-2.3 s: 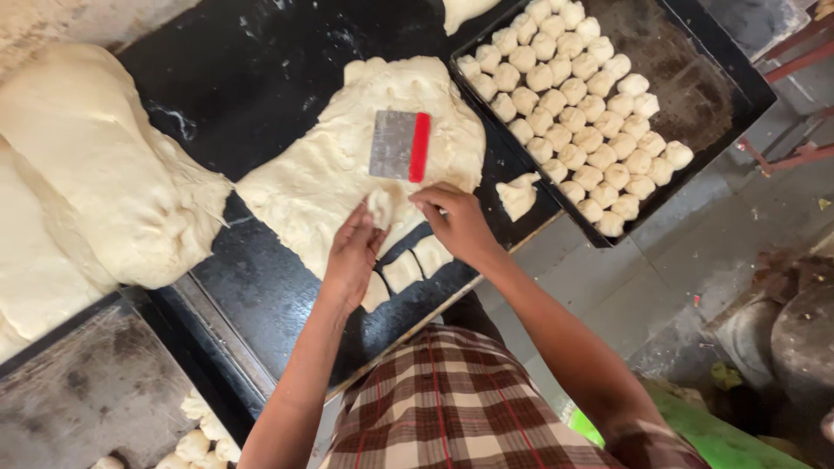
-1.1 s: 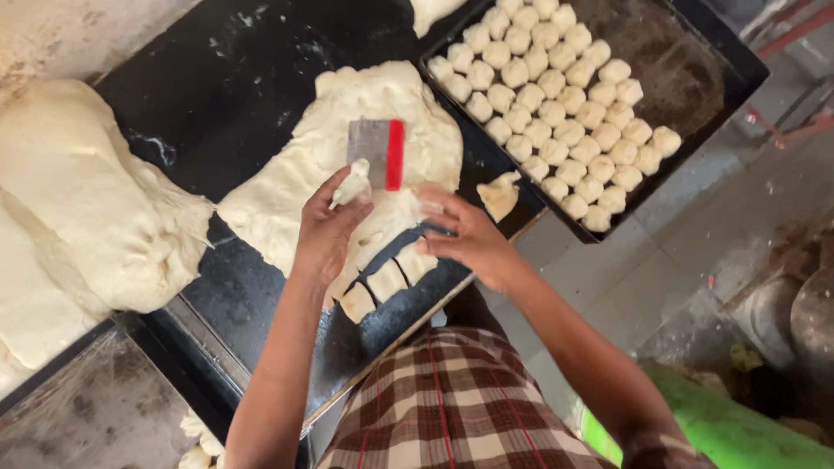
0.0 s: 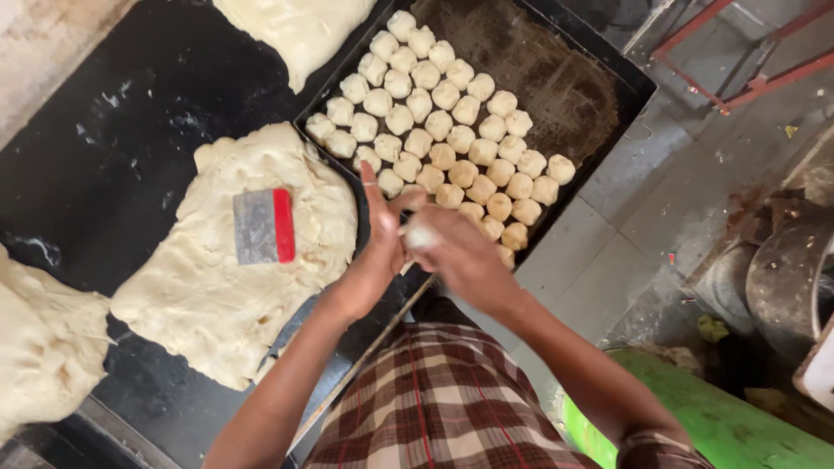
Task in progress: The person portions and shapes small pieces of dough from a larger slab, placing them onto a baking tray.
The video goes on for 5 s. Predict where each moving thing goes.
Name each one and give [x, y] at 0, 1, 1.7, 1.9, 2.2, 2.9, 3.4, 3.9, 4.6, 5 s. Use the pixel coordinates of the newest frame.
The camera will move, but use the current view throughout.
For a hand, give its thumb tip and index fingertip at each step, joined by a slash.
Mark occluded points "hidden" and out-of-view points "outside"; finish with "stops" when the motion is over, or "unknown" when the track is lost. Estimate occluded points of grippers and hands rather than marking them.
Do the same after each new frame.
small dough piece: hidden [251, 328] [208, 306] [244, 316] [269, 287] [508, 184] [552, 146] stops
small dough piece: [320, 318] [320, 318] [320, 318] [320, 318] [320, 318] [309, 326] [300, 332] [260, 328] [243, 319] [224, 293]
left hand: [393, 216]/[364, 168] [235, 339]/[234, 313] [210, 318]/[200, 302] [241, 332]/[238, 309] [259, 303]/[263, 268] [379, 264]/[333, 188] [303, 350]/[283, 324] [222, 340]/[214, 341] [199, 351]/[219, 325] [203, 318]/[192, 305]
right hand: [441, 229]/[444, 196] [247, 347]/[229, 341] [239, 397]/[243, 374] [256, 353]/[250, 313] [279, 351]/[258, 338] [521, 202]/[519, 187] [525, 132]/[519, 106] [284, 287]/[261, 281] [217, 364]/[195, 356] [225, 400]/[224, 384]

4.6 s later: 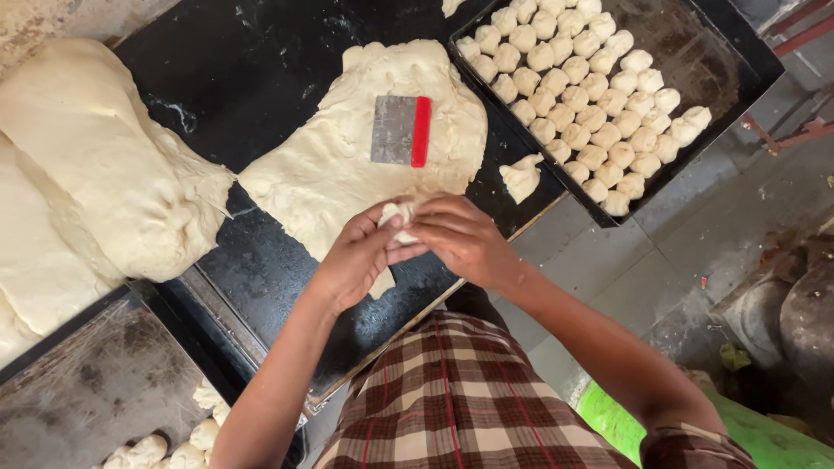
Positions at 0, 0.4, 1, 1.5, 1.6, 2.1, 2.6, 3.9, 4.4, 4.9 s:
small dough piece: [397, 219] [382, 193] [442, 184] [504, 150] [510, 132] outside outside stops
irregular small dough piece: [520, 177] [520, 177] [520, 177] [520, 177] [520, 177] [520, 177] [514, 184] [375, 229] [396, 239] [378, 192]
left hand: [397, 219]/[413, 201] [390, 198]/[386, 181] [440, 182]/[435, 178] [513, 148]/[516, 112] [528, 144]/[533, 103] [560, 69]/[495, 16] [438, 153]/[424, 133] [385, 229]/[384, 200] [401, 258]/[406, 226] [387, 206]/[386, 190]
right hand: [415, 233]/[406, 216] [425, 263]/[422, 250] [462, 180]/[454, 160] [527, 133]/[522, 97] [534, 118]/[519, 82] outside [541, 167]/[520, 162] [396, 242]/[376, 212] [412, 233]/[404, 199] [432, 242]/[428, 203]

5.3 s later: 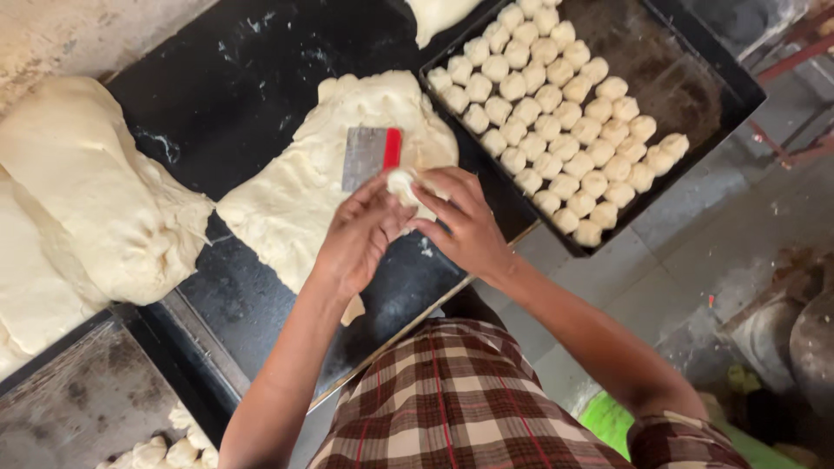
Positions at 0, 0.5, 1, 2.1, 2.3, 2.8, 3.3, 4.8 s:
irregular small dough piece: [405, 190] [390, 160] [476, 169] [563, 8] stops
small dough piece: [352, 310] hidden hidden [333, 265] [362, 248] [361, 249] [367, 237] [469, 170]
left hand: [393, 203]/[388, 176] [408, 157]/[401, 132] [508, 154]/[507, 114] [328, 277]/[308, 253] [337, 258]/[333, 228] [342, 257]/[343, 229] [348, 260]/[349, 223] [490, 146]/[494, 123]
right hand: [415, 222]/[413, 197] [452, 206]/[448, 177] [514, 150]/[513, 102] [378, 217]/[356, 207] [365, 241]/[362, 228] [357, 263]/[357, 250] [365, 252]/[359, 229] [502, 147]/[497, 123]

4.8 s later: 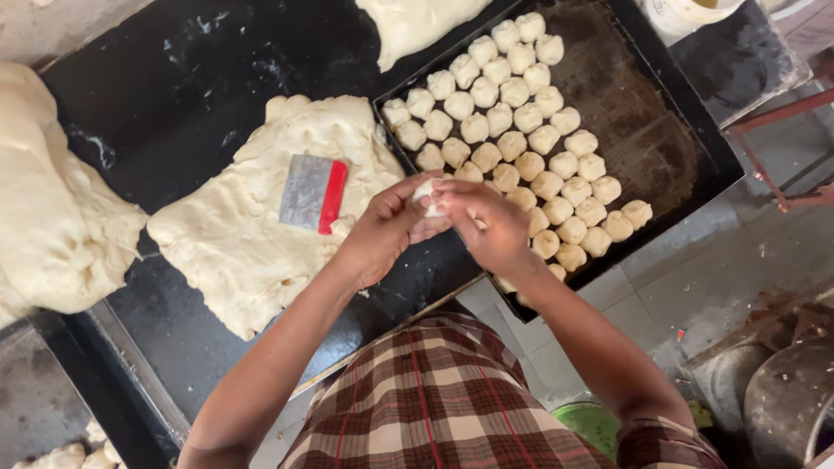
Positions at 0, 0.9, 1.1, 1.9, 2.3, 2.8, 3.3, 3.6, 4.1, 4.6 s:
metal dough scraper with red handle: [314, 194] [314, 194] [314, 194] [116, 164] [167, 196] [212, 235] [211, 154] stops
small dough piece: [430, 197] [569, 50] [569, 50] hidden hidden hidden hidden hidden hidden hidden
long dough strip: hidden hidden hidden hidden hidden [182, 256] [180, 283] [174, 392] [337, 300] [345, 271]
left hand: [425, 201]/[436, 174] [250, 206]/[199, 179] [166, 260]/[133, 243] [147, 266]/[110, 248] [136, 257]/[105, 237] [151, 258]/[120, 238] [141, 290]/[143, 266] [104, 463]/[108, 414] [289, 343]/[292, 314] [335, 298]/[311, 285]
right hand: [441, 201]/[438, 175] [484, 106]/[491, 82] [350, 187]/[353, 152] [123, 176]/[116, 160] [179, 208]/[164, 183] [205, 252]/[213, 226] [206, 302]/[195, 256] [260, 351]/[231, 330] [382, 273]/[408, 252] [393, 248]/[430, 213]

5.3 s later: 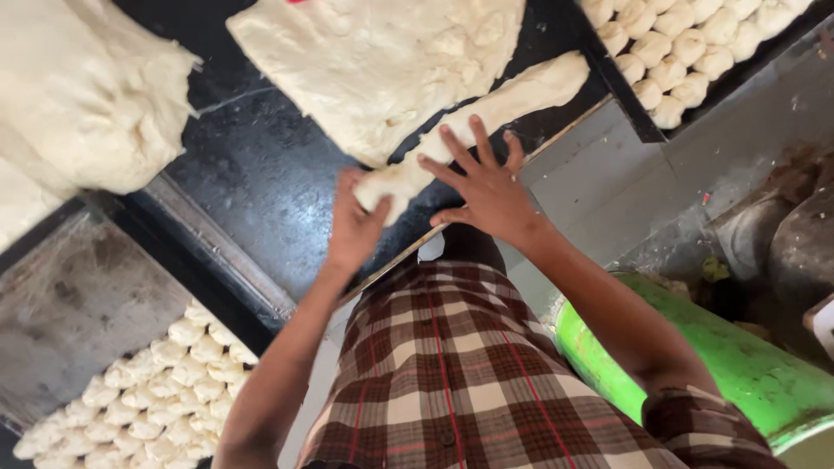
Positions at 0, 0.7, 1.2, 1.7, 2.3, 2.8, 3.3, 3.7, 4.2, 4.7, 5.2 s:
metal dough scraper with red handle: hidden hidden [302, 124] [341, 173] [427, 120] [483, 110] [520, 92] [428, 8] stops
long dough strip: [467, 128] [418, 161] [410, 145] [450, 141] [450, 141] hidden hidden hidden hidden hidden hidden
small dough piece: hidden hidden hidden [294, 229] [300, 156] [343, 137] [405, 63] [424, 108] [385, 127] [465, 84] hidden
left hand: [388, 200]/[370, 170] [317, 232]/[309, 205] [282, 243]/[271, 215] [295, 251]/[292, 225] [297, 176]/[293, 136] [337, 129]/[329, 106] [412, 100]/[397, 50] [427, 138]/[381, 60] [390, 139]/[396, 98] [463, 99]/[483, 47] [622, 16]/outside

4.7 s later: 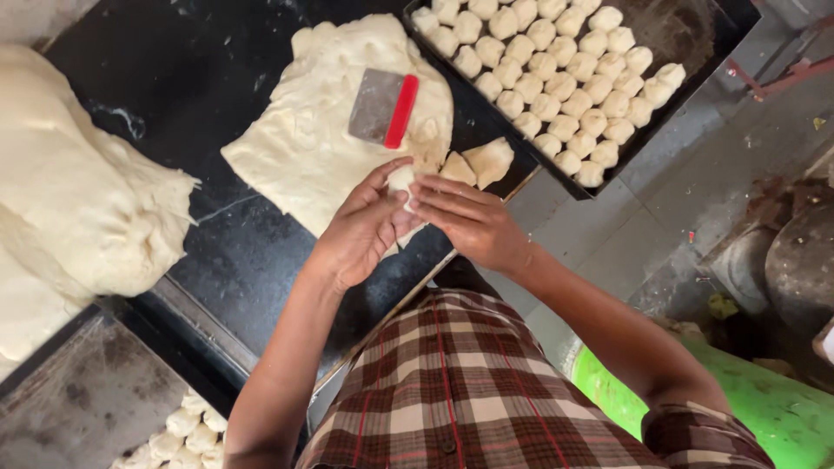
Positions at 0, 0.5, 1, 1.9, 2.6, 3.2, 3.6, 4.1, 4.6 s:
small dough piece: [422, 215] [422, 215] [422, 215] [337, 229] [322, 254] [282, 236] [358, 195] [450, 178] outside
left hand: [406, 193]/[418, 153] [509, 127]/[483, 77] [407, 220]/[385, 189] [315, 250]/[322, 213] [304, 275]/[307, 241] [269, 257]/[261, 239] [332, 216]/[335, 180] [465, 183]/[485, 128] [370, 126]/[288, 78]
right hand: [420, 212]/[408, 199] [515, 159]/[513, 129] [534, 48]/[533, 39] [345, 252]/[324, 245] [313, 251]/[301, 224] [327, 272]/[318, 227] [369, 250]/[351, 232] [474, 167]/[463, 120] outside

